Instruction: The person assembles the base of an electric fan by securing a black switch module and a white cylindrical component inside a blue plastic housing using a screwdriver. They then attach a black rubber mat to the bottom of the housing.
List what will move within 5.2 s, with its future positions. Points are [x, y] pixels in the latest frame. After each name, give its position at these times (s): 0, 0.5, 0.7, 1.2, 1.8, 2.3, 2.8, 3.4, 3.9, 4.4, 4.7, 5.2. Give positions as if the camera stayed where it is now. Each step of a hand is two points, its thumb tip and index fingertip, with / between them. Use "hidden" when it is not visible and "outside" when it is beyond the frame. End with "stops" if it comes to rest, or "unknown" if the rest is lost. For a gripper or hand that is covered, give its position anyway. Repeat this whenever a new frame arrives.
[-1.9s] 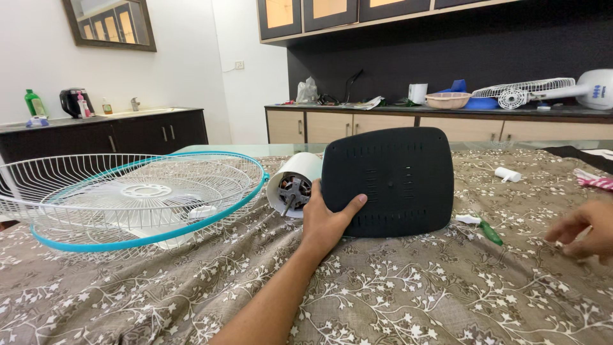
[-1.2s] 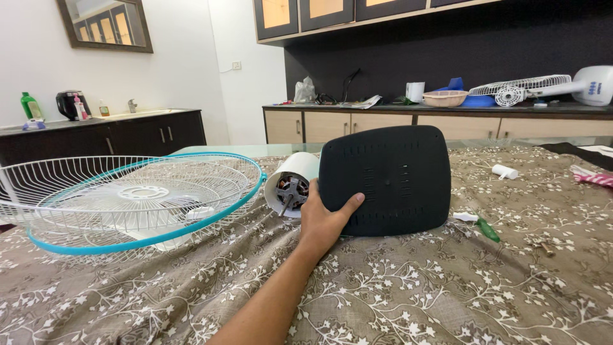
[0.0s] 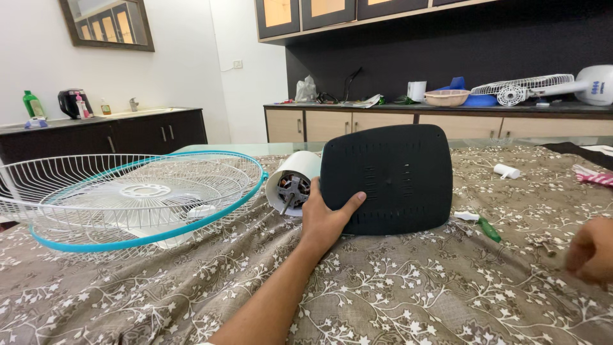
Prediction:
left hand: [363, 196]/[332, 183] [363, 197]/[330, 182] [364, 197]/[332, 183] [364, 197]/[332, 182] [364, 197]/[332, 184] [363, 199]/[332, 187] [345, 197]/[308, 179] [350, 200]/[316, 180] stops
right hand: [562, 270]/[550, 266] [541, 264]/[531, 258] [556, 260]/[546, 256] [551, 279]/[537, 272] [526, 254]/[520, 245] [533, 267]/[528, 253] [547, 243]/[533, 230] [529, 221]/[523, 205] [541, 207]/[526, 207] [559, 203]/[544, 205] [560, 209]/[546, 209] [560, 220]/[548, 218]

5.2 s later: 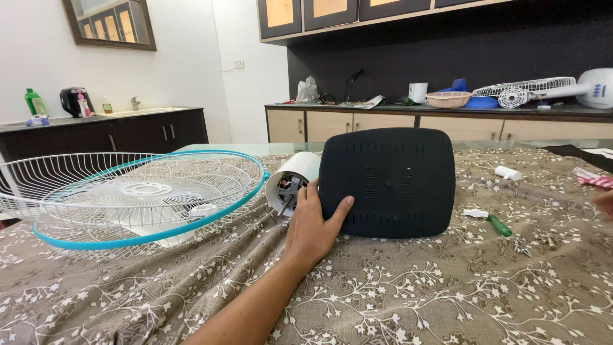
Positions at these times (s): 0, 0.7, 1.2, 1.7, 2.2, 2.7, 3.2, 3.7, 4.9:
small silver screw: hidden hidden hidden hidden hidden [482, 220] [445, 217] [445, 220] hidden
left hand: [351, 198]/[317, 179] [350, 199]/[316, 180] [350, 197]/[316, 177] [342, 194]/[318, 182] [349, 199]/[322, 188] [336, 178]/[311, 176] [355, 179]/[329, 181] [356, 186]/[337, 183] [355, 185]/[337, 182]
right hand: [560, 223]/[548, 220] [555, 227]/[544, 221] [527, 255]/[506, 247] [517, 258]/[508, 252] [513, 255]/[505, 252] [495, 233]/[496, 227] [446, 223]/[446, 219] stops

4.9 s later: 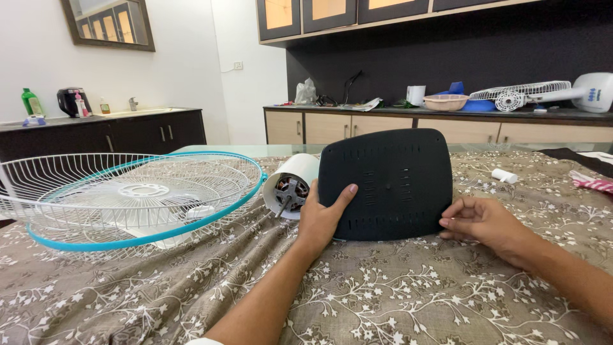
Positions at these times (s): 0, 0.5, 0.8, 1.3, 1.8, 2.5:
green-handled screwdriver: [494, 227] [494, 227] [494, 227] [494, 227] [488, 221] [476, 192]
right hand: [445, 223]/[446, 221] [447, 223]/[453, 219] [445, 220]/[450, 219] [501, 188]/[504, 187] [491, 227]/[489, 207] [479, 189]/[478, 192]

